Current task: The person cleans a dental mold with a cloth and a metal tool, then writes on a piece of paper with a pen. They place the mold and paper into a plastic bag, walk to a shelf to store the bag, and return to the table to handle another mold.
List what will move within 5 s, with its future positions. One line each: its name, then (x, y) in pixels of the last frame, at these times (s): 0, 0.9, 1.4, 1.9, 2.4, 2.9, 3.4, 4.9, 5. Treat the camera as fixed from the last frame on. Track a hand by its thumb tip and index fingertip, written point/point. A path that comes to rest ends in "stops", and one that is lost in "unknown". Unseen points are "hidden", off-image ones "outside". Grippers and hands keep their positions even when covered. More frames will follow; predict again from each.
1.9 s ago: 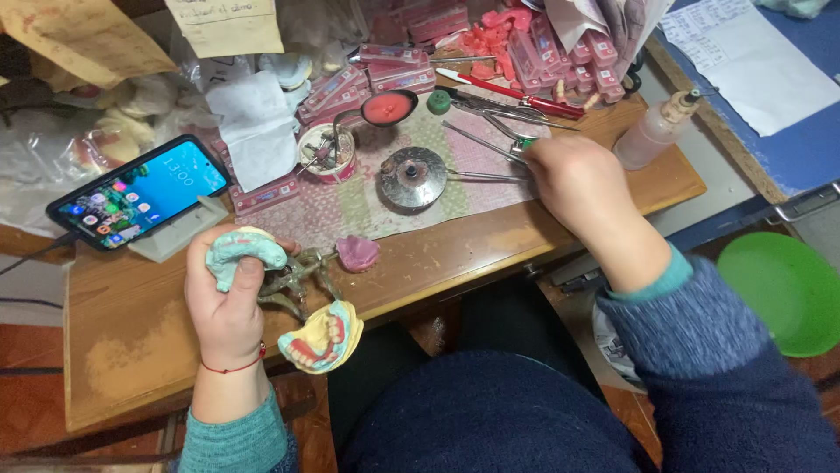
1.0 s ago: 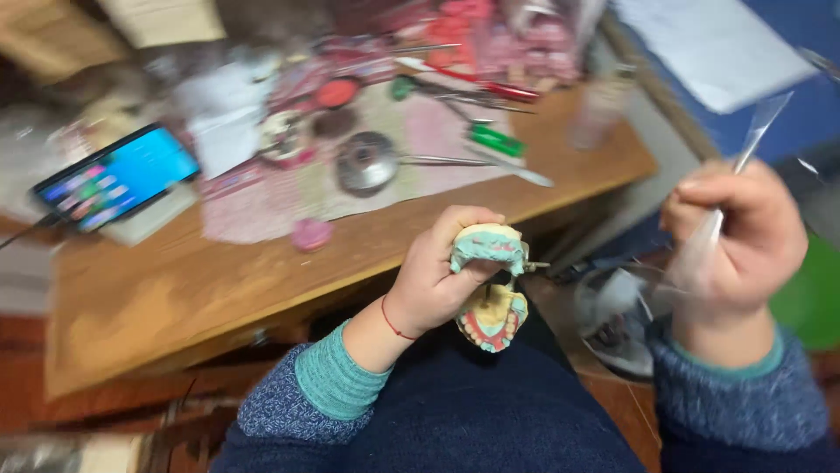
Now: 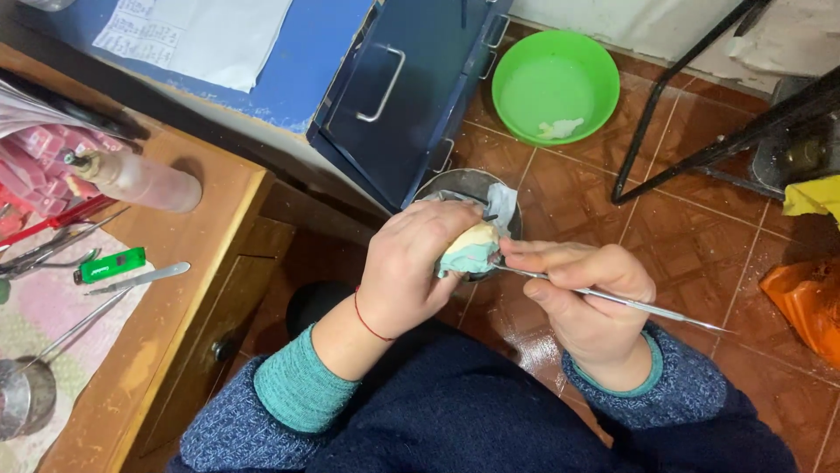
metal articulator with teal and yellow dental molds: (469, 252) (454, 260) (450, 264) (449, 265) (436, 256) (444, 233) (444, 231) (169, 469) outside
thin double-ended metal carving tool: (606, 297) (581, 311) (575, 312) (569, 312) (564, 233) (573, 235) (527, 291) (407, 226) (339, 245)
left hand: (474, 252)/(477, 216) (453, 260)/(458, 228) (459, 260)/(453, 225) (456, 262)/(450, 229) (441, 243)/(432, 207) (443, 244)/(441, 200) (445, 245)/(433, 206) (129, 460)/(61, 447) outside
right hand: (532, 291)/(559, 277) (508, 294)/(532, 286) (502, 291)/(523, 287) (495, 278)/(523, 283) (509, 209)/(526, 209) (511, 215)/(531, 216) (463, 250)/(491, 251) (420, 222)/(420, 209) (354, 240)/(353, 228)

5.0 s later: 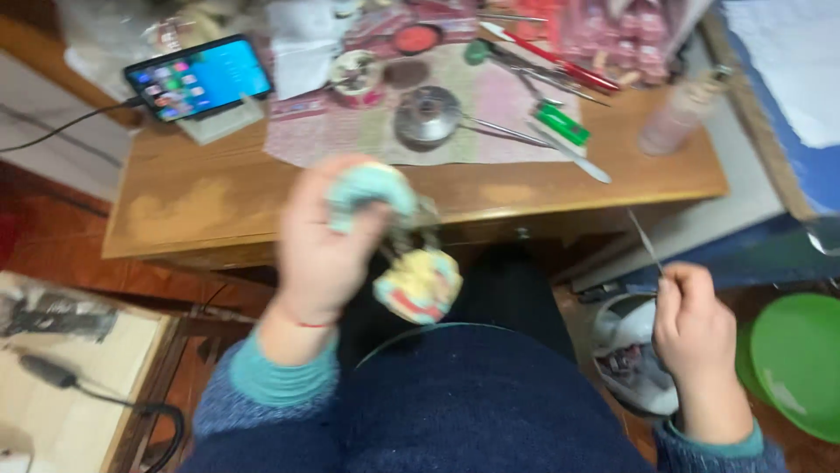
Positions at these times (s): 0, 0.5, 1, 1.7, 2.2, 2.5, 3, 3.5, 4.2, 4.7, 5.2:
metal articulator with teal and yellow dental molds: (400, 243) (200, 159) (193, 156) (181, 144) stops
thin double-ended metal carving tool: (663, 273) (538, 108) (483, 97) stops
pink wax upper denture: (354, 169) (354, 169) (354, 169) (367, 169) (375, 182) (370, 183) (403, 181) (440, 192) (754, 372) outside (838, 414)
flat-handled steel scalpel: (575, 156) (575, 156) (575, 156) (575, 156) (575, 156) (575, 156) (520, 136) (557, 143) (743, 393) hidden hidden
left hand: (385, 208)/(371, 167) (166, 118)/(135, 103) (195, 146)/(127, 106) (313, 179)/(308, 151) (377, 201)/(367, 164) (377, 200)/(374, 156) (398, 209)/(398, 153) (434, 221)/(446, 157) (752, 387)/(825, 361) outside (821, 425)/outside
right hand: (664, 281)/(670, 274) (563, 121)/(548, 116) (312, 219)/(291, 202) (375, 223)/(362, 199) (477, 220)/(480, 206) (630, 290)/(641, 293) (538, 146)/(533, 137) (565, 174)/(570, 147) (691, 412)/(731, 395) (768, 435)/(765, 429) (770, 428)/(789, 429)

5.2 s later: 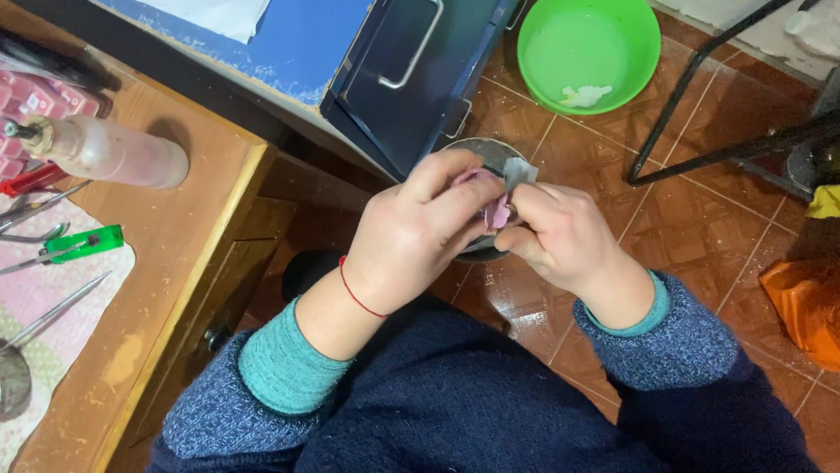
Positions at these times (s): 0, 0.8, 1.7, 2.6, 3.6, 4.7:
pink wax upper denture: (491, 205) (430, 194) (163, 451) outside outside outside
left hand: (493, 224)/(499, 182) (445, 208)/(443, 183) (151, 472)/(137, 424) outside outside outside
right hand: (492, 242)/(510, 217) (498, 207)/(539, 209) (173, 234)/(167, 226) outside outside outside

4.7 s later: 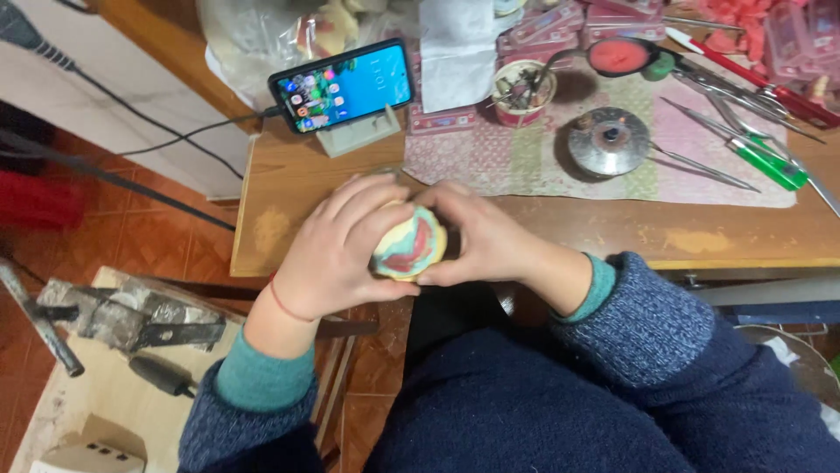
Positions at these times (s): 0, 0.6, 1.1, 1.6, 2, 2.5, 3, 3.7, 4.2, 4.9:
metal articulator with teal and yellow dental molds: (404, 239) (298, 216) (282, 208) stops
pink wax upper denture: (415, 244) (320, 228) (318, 218) stops
small folded white paper note: (458, 53) (458, 53) (466, 200) (448, 226) (415, 196) (383, 203) (378, 215) stops
white sheet with handwritten table: outside outside outside outside outside outside outside (531, 305) (514, 259) (510, 238)
left hand: (416, 299)/(407, 207) (314, 265)/(305, 200) (447, 271)/(438, 248) (433, 252)/(445, 239) (408, 238)/(432, 211) (418, 252)/(405, 207) (511, 289)/(483, 211) (465, 314)/(481, 308) (454, 278)/(463, 268) (451, 257)/(458, 243)
right hand: (424, 279)/(418, 209) (469, 119)/(467, 101) (485, 178)/(477, 167) (478, 213)/(483, 185) (579, 278)/(577, 267) outside outside (715, 90)/(718, 72) (777, 57)/(764, 44) (488, 235)/(499, 226)

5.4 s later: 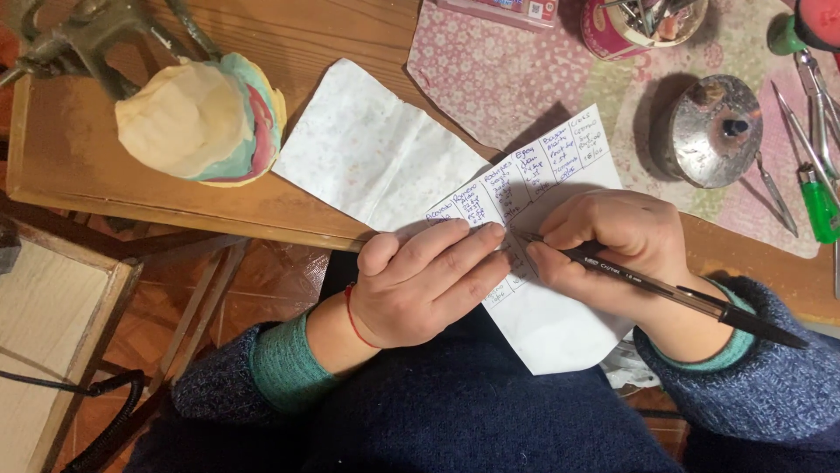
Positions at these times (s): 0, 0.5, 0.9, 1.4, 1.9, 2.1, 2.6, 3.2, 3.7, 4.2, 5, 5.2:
black ballpoint pen: (667, 290) (668, 290) (667, 292) (670, 291) (671, 296) (669, 297) (670, 303) (672, 304) (672, 302) (676, 298) (683, 308) (686, 307)
right hand: (534, 256)/(562, 252) (537, 249)/(567, 248) (539, 242)/(570, 245) (544, 238)/(573, 245) (544, 237)/(575, 245) (546, 236)/(577, 244) (539, 253)/(573, 255) (545, 248)/(578, 251) (547, 242)/(581, 248) (554, 239)/(583, 247) (543, 258)/(568, 262) (543, 258)/(567, 261)

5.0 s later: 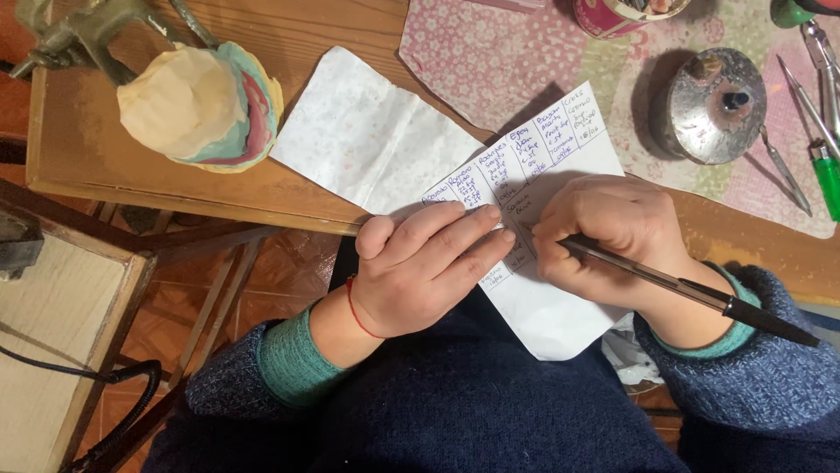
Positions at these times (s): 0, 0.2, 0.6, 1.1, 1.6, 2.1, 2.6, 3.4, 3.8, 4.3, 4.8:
black ballpoint pen: (680, 285) (682, 284) (685, 285) (682, 282) (682, 284) (678, 283) (681, 287) (703, 296) (703, 298) (703, 294) (704, 291)
right hand: (536, 241)/(561, 244) (536, 241)/(559, 243) (540, 239)/(562, 242) (542, 235)/(564, 239) (543, 231)/(562, 234) (545, 228)/(562, 233) (549, 228)/(563, 232) (549, 254)/(566, 257) (551, 254)/(565, 254) (554, 251)/(565, 249) (559, 251)/(573, 253)

